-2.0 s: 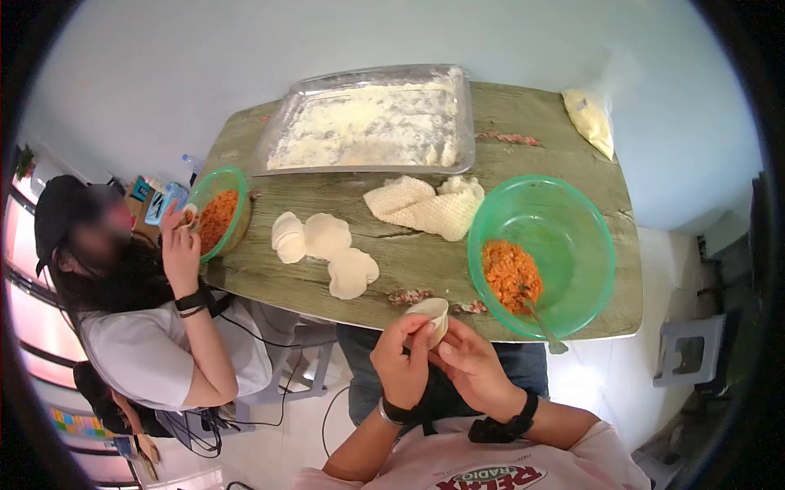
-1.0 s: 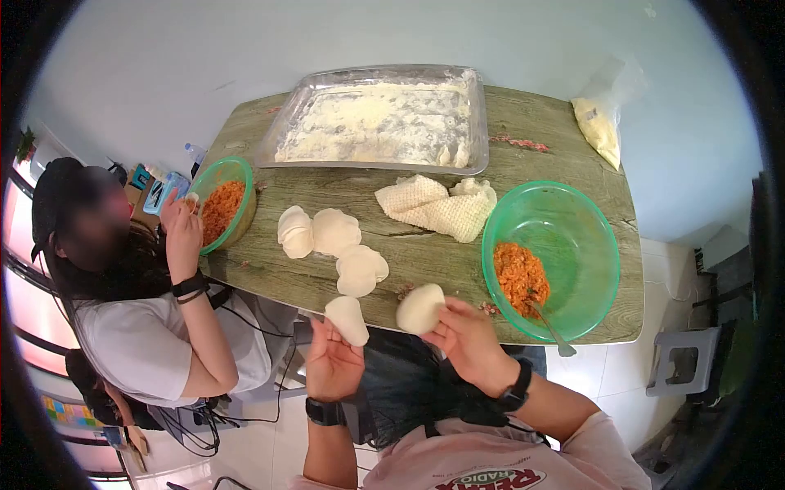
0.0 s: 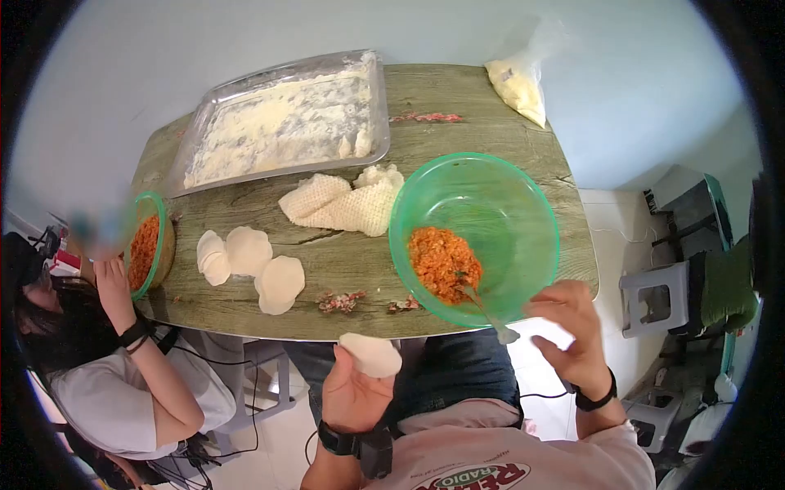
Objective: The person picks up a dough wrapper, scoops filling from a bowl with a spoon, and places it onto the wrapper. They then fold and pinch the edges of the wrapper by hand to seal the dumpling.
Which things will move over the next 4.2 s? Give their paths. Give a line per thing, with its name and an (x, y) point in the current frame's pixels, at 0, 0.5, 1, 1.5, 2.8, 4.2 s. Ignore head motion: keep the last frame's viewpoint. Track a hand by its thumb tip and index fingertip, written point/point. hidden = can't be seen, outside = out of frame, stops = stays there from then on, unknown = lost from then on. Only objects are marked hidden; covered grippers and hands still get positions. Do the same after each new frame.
round white dough wrapper: (370, 354) (411, 362) (430, 349) (441, 339) (441, 342) (428, 328)
metal spoon: (485, 310) (492, 290) (504, 285) (504, 288) (514, 283) (521, 312)
left hand: (334, 351)/(354, 332) (395, 360)/(405, 337) (404, 346)/(426, 329) (412, 341)/(435, 320) (411, 339)/(441, 319) (370, 324)/(430, 299)
right hand: (539, 337)/(534, 312) (506, 313)/(505, 297) (522, 284)/(515, 284) (522, 278)/(515, 284) (538, 254)/(533, 272) (565, 337)/(557, 322)

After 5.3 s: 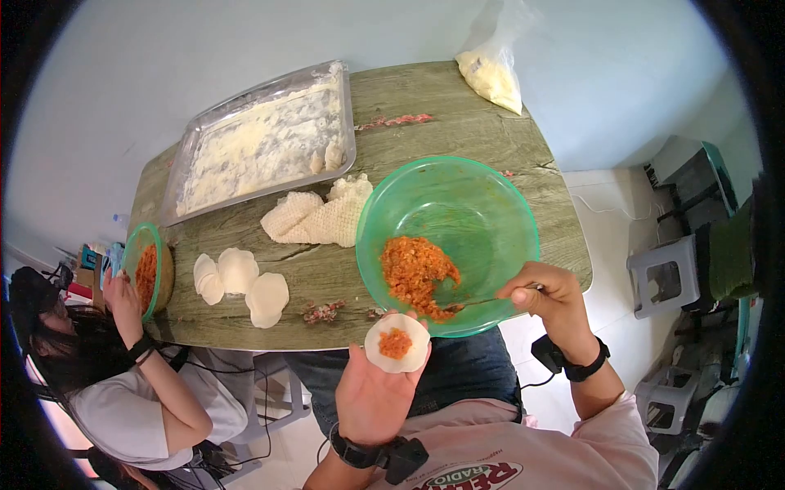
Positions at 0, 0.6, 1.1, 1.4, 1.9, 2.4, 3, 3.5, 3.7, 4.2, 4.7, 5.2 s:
round white dough wrapper: (396, 343) (397, 347) (402, 348) (403, 348) (398, 348) (395, 346) (397, 345) (389, 348) (383, 350) (391, 352) (399, 360) (418, 360)
metal spoon: (486, 299) (488, 299) (486, 304) (448, 344) (454, 351) (482, 317) (477, 290) (475, 298) (479, 307) (466, 304) (483, 309) (484, 326)
left hand: (347, 341)/(395, 314) (347, 346)/(395, 318) (355, 348)/(402, 319) (351, 346)/(406, 318) (348, 346)/(398, 316) (347, 344)/(394, 314) (353, 343)/(393, 314) (342, 346)/(385, 316) (335, 349)/(378, 319) (345, 351)/(384, 322) (370, 356)/(400, 333) (393, 353)/(422, 334)
right hand: (510, 294)/(506, 296) (521, 277)/(509, 289) (540, 286)/(519, 294) (497, 367)/(486, 350) (495, 382)/(487, 365) (532, 334)/(517, 323) (505, 297)/(501, 290) (504, 302)/(495, 302) (512, 303)/(501, 300) (491, 309)/(482, 304) (514, 303)/(503, 308) (521, 331)/(510, 330)

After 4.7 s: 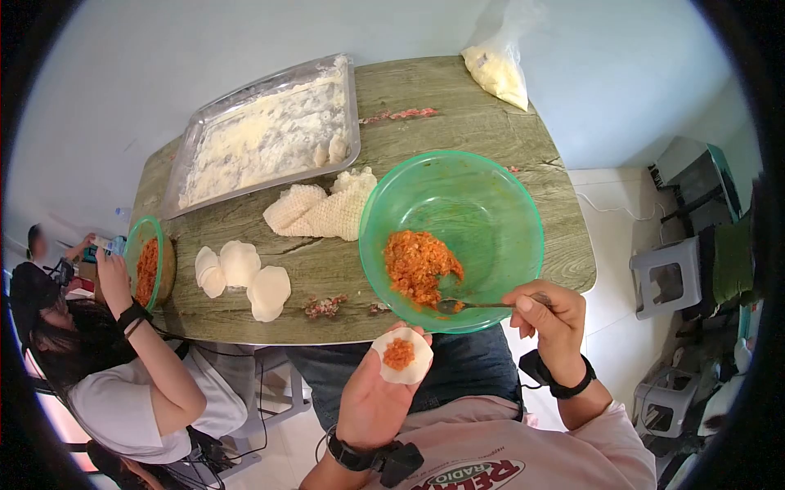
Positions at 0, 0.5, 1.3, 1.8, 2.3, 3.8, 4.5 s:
round white dough wrapper: (401, 355) (420, 356) (411, 358) (402, 359) hidden (394, 349) (407, 351)
metal spoon: (487, 305) (488, 322) (453, 363) (470, 311) (443, 300) (468, 293) (450, 363)
left hand: (371, 351)/(403, 328) (395, 348)/(424, 330) (386, 351)/(415, 329) (368, 352)/(404, 332) unknown
right hand: (519, 300)/(507, 305) (526, 328)/(514, 327) (490, 385)/(484, 369) (516, 323)/(500, 316) (469, 305)/(462, 299) (531, 258)/(511, 270) (499, 404)/(495, 378)

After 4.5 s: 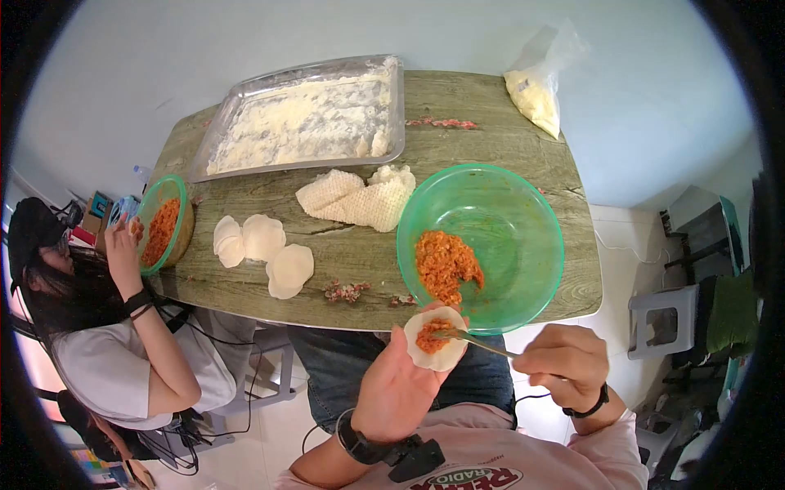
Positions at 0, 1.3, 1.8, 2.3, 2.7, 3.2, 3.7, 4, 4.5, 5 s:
round white dough wrapper: (435, 338) (420, 350) (427, 350) (412, 348) (415, 345) (419, 342) (422, 340) (425, 340) stops
metal spoon: (487, 345) (459, 308) (459, 308) (465, 285) (468, 283) (492, 267) (502, 284) (505, 287) (517, 283) (510, 287)
left hand: (393, 324)/(441, 306) (382, 350)/(427, 316) (388, 350)/(433, 317) (377, 345)/(418, 318) unknown
right hand: (524, 390)/(523, 365) (459, 362)/(444, 367) (458, 369)/(449, 371) (485, 309)/(479, 282) (500, 294)/(503, 291) (516, 273)/(516, 267) (522, 288)/(523, 279) (523, 285)/(524, 280) (553, 256)/(545, 265) (533, 270)/(529, 278)

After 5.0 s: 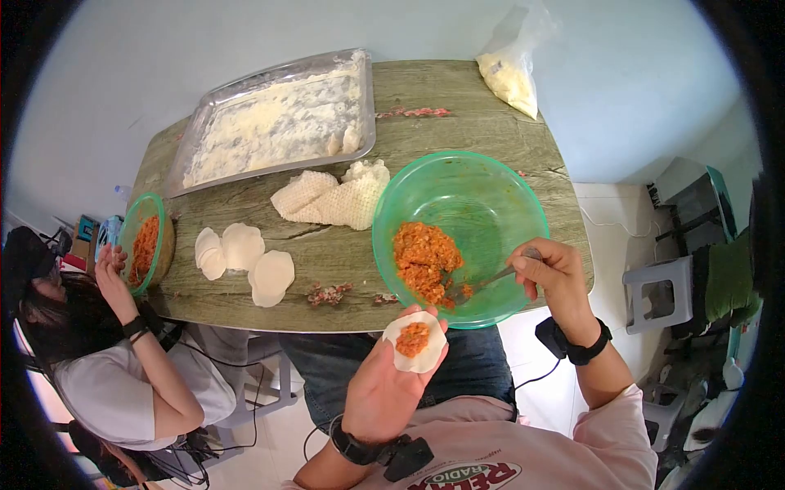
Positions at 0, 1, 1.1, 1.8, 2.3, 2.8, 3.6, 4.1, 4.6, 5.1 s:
metal spoon: (493, 277) (491, 268) (493, 264) (474, 344) (474, 278) (441, 296) (461, 276) (457, 258) (444, 248) (418, 262)
large green plastic bowl of filling: (461, 239) (461, 239) (461, 239) (461, 239) (461, 239) (461, 239) (461, 239) (459, 239) (450, 234) (436, 223)
right hand: (516, 258)/(514, 266) (525, 237)/(517, 248) (531, 233)/(522, 243) (521, 369)/(516, 353) (503, 305)/(498, 287) (466, 343)/(460, 324) (495, 283)/(495, 272) (496, 264)/(493, 261) (467, 254)/(460, 247) (445, 301)/(428, 272)

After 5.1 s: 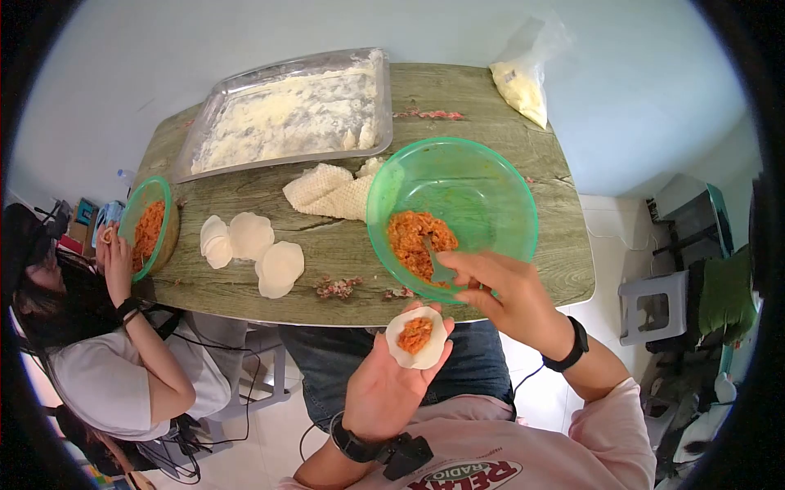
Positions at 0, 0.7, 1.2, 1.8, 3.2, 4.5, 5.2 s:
round white dough wrapper: (419, 333) (422, 333) (453, 349) (465, 350) (467, 352) (473, 350) (477, 353)
right hand: (462, 295)/(448, 265) (465, 351)/(453, 338) (467, 358)/(469, 348) (487, 356)/(483, 337) (492, 348)/(491, 337) (487, 355)/(480, 336) (487, 358)/(482, 342)

